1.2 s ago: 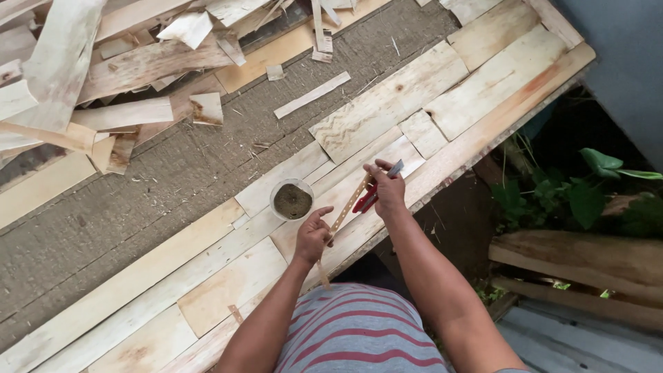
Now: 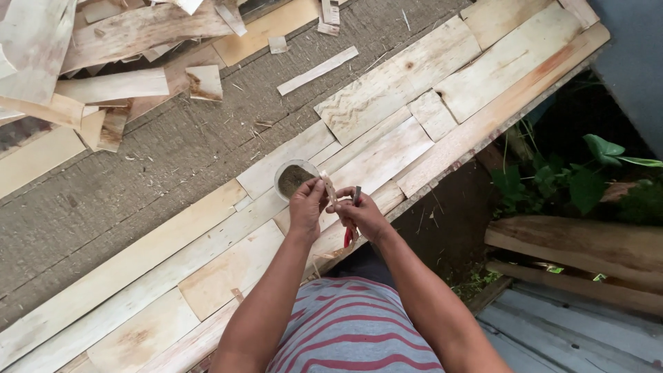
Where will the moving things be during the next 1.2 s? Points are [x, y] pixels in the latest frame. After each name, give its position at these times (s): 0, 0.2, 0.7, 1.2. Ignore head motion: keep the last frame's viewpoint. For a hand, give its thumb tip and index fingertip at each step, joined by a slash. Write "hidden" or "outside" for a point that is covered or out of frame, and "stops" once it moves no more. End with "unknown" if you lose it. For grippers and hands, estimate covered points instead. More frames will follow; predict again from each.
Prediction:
perforated brown paper tape strip: [336, 205] [336, 208] [334, 227] [344, 241]
red utility knife: [351, 220] [350, 222] [345, 234] [344, 240]
left hand: [323, 180]/[325, 178] [328, 185]/[322, 179] [307, 177]/[306, 177] [301, 165]/[300, 157]
right hand: [335, 208]/[337, 195] [332, 210]/[332, 204] [331, 207]/[328, 216] [324, 224]/[329, 230]

